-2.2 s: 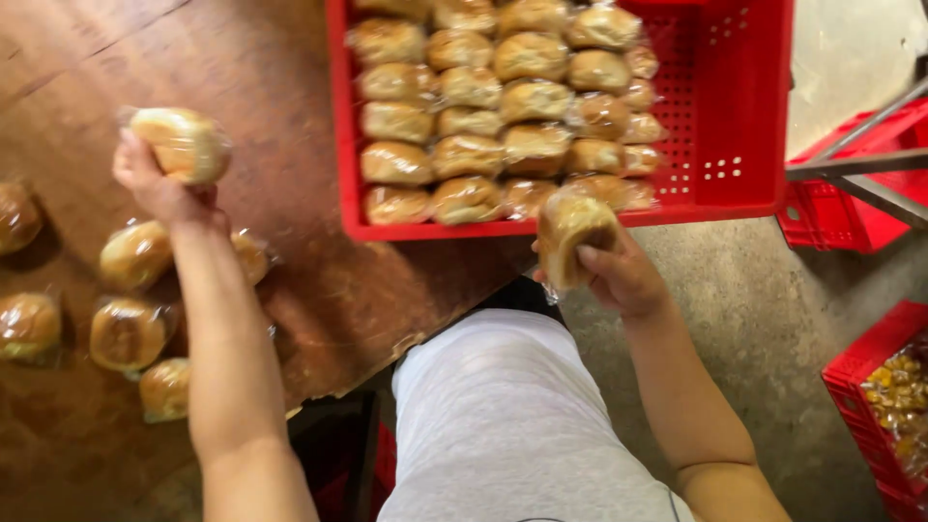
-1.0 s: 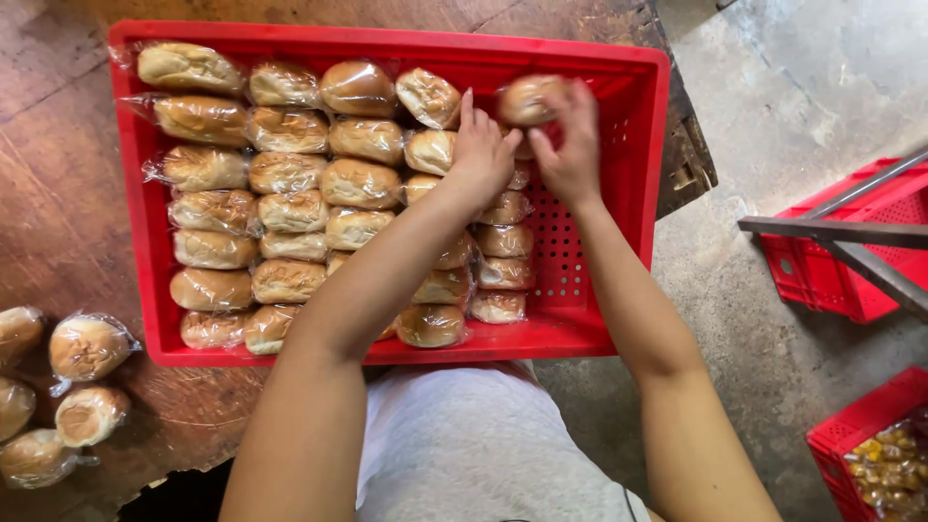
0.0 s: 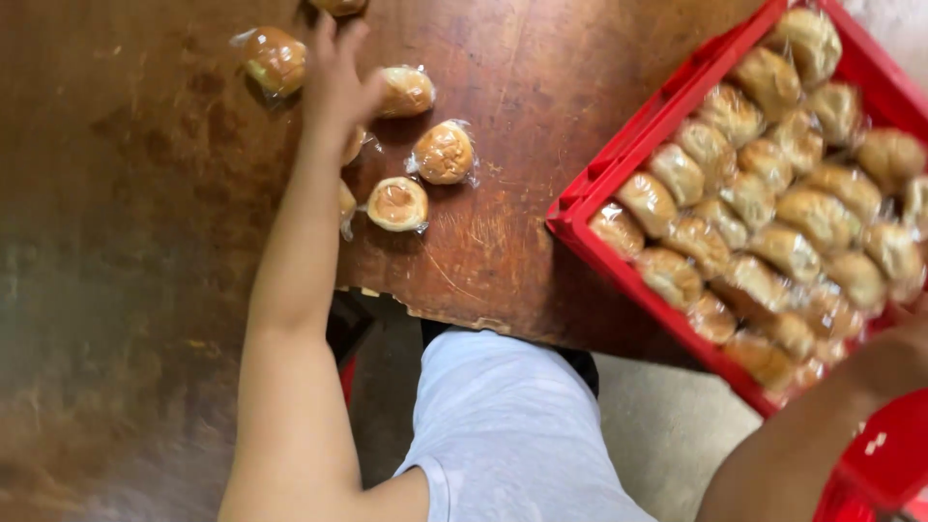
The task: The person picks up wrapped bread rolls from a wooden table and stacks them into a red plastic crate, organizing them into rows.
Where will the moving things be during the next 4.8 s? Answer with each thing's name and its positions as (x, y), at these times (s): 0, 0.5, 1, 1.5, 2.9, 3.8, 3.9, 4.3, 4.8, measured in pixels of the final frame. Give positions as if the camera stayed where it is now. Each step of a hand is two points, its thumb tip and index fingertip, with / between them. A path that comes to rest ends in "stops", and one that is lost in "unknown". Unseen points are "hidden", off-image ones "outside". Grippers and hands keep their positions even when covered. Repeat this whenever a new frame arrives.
wrapped bread roll: (338, 6) (361, 64) (524, 263) (904, 408) (813, 352) stops
wrapped bread roll: (402, 91) (402, 91) (402, 91) (402, 91) (402, 91) (627, 431) (634, 446) (776, 461) outside
wrapped bread roll: (444, 152) (444, 152) (444, 152) (444, 152) (524, 278) (588, 387) (595, 404) (738, 418) outside
wrapped bread roll: (397, 203) (397, 203) (397, 203) (397, 203) (397, 203) (422, 222) (406, 227) (500, 218) (817, 368)
left hand: (376, 75)/(357, 32) (359, 83)/(330, 28) (448, 241)/(472, 199) (746, 370)/(751, 334) (485, 247)/(487, 217) (425, 253)/(423, 200) (412, 257)/(397, 200) (516, 245)/(500, 187) (814, 376)/(852, 349)

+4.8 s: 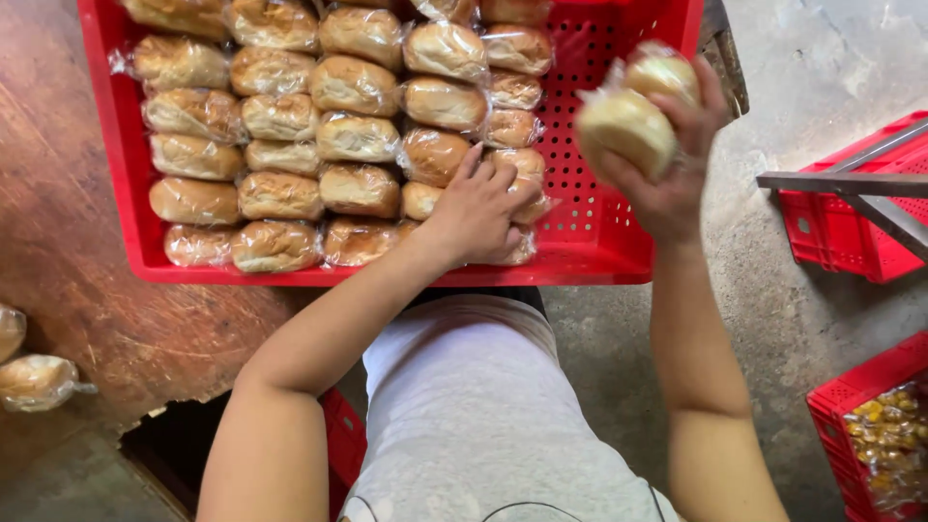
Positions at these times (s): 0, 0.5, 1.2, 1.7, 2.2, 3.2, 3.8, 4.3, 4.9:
wrapped bread roll: outside outside outside outside outside (122, 206) (165, 187) stops
wrapped bread roll: (624, 133) (448, 83) (512, 141) stops
wrapped bread roll: (663, 81) hidden hidden hidden hidden (524, 75) (597, 83) (526, 107) (528, 106)
wrapped bread roll: (6, 331) (6, 331) (6, 331) outside (236, 320) (403, 318) (623, 256) (696, 210) outside
wrapped bread roll: (515, 225) (507, 189) stops
wrapped bread roll: (36, 381) (36, 381) (113, 351) (196, 323) (146, 343) (320, 331) (553, 264) (621, 191) (512, 54)
left hand: (520, 233)/(536, 183) (304, 311)/(287, 286) (129, 355)/(107, 341) outside (121, 317)/(135, 324) (157, 199)/(84, 150) (579, 128)/(588, 55) (505, 125)/(508, 79) (308, 121)/(275, 57)
right hand: (595, 158)/(642, 106) (455, 98)/(458, 54) (200, 374)/(129, 334) (210, 327)/(219, 285) (211, 333)/(194, 295) (427, 304)/(377, 274) (652, 236)/(592, 221) (740, 194)/(700, 161) (509, 4)/outside

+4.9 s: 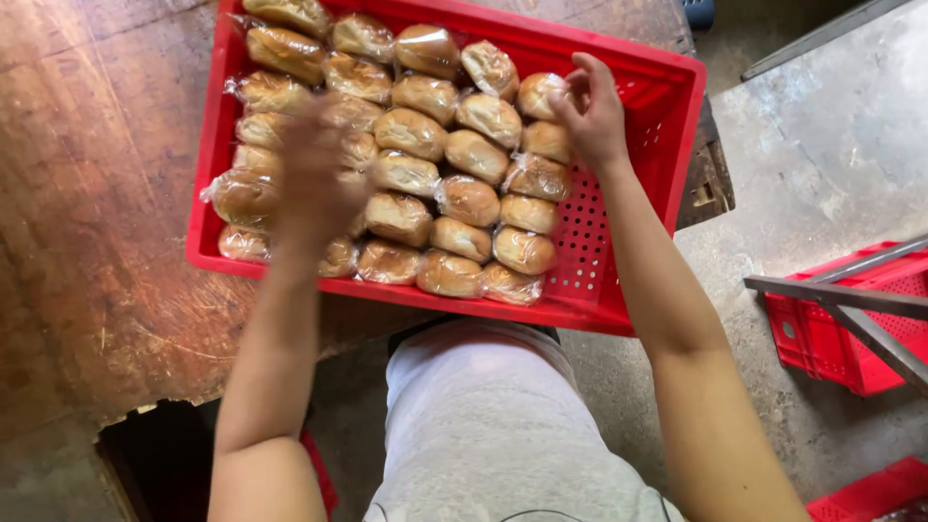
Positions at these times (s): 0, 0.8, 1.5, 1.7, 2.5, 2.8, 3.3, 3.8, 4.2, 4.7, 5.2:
red plastic crate: (442, 162) (442, 162) (442, 162) (442, 162) (442, 162) (442, 162) (442, 162) (442, 162) (442, 162) (442, 162) (471, 172)
wrapped bread roll: (490, 68) (490, 68) (490, 68) (490, 68) (503, 79) (524, 66) stops
wrapped bread roll: (246, 196) (581, 241) (728, 110) (610, 60) (598, 63) stops
wrapped bread roll: (542, 96) (604, 81) (603, 105) (596, 111) (593, 103) stops
wrapped bread roll: (548, 141) (590, 146) stops
left hand: (375, 173)/(363, 124) (539, 228)/(560, 183) (583, 137)/(583, 89) (582, 141)/(585, 90) (521, 80)/(503, 55) (526, 139)/(529, 92) (241, 175)/(209, 151) (258, 183)/(221, 157) (256, 182)/(223, 156) (258, 172)/(223, 144) (248, 122)/(234, 113)
right hand: (550, 103)/(565, 74) (592, 270)/(604, 209) (733, 134)/(723, 112) (610, 63)/(634, 59) (595, 199)/(645, 175) (526, 228)/(575, 182) outside outside outside outside/(571, 466) (691, 206)/(710, 194)

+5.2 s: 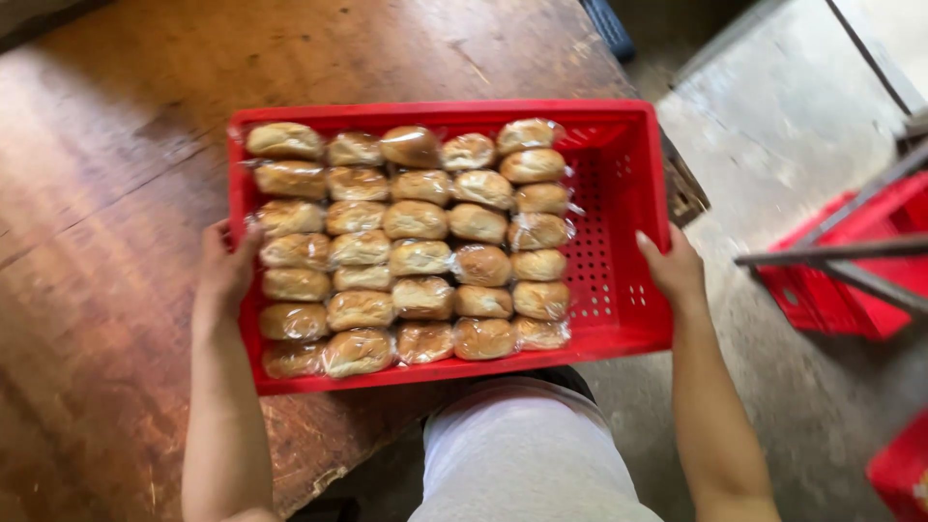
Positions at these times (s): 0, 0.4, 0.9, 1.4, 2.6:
red plastic crate: (452, 244) (440, 245) (465, 284) (577, 289) (732, 339)
left hand: (255, 233)/(241, 228) (268, 202)/(270, 215) (324, 212)/(321, 217) (481, 168)/(477, 174) (739, 207)/(725, 204)
right hand: (645, 239)/(658, 228) (639, 254)/(643, 249) (680, 351)/(683, 351) (739, 467)/(742, 471) outside

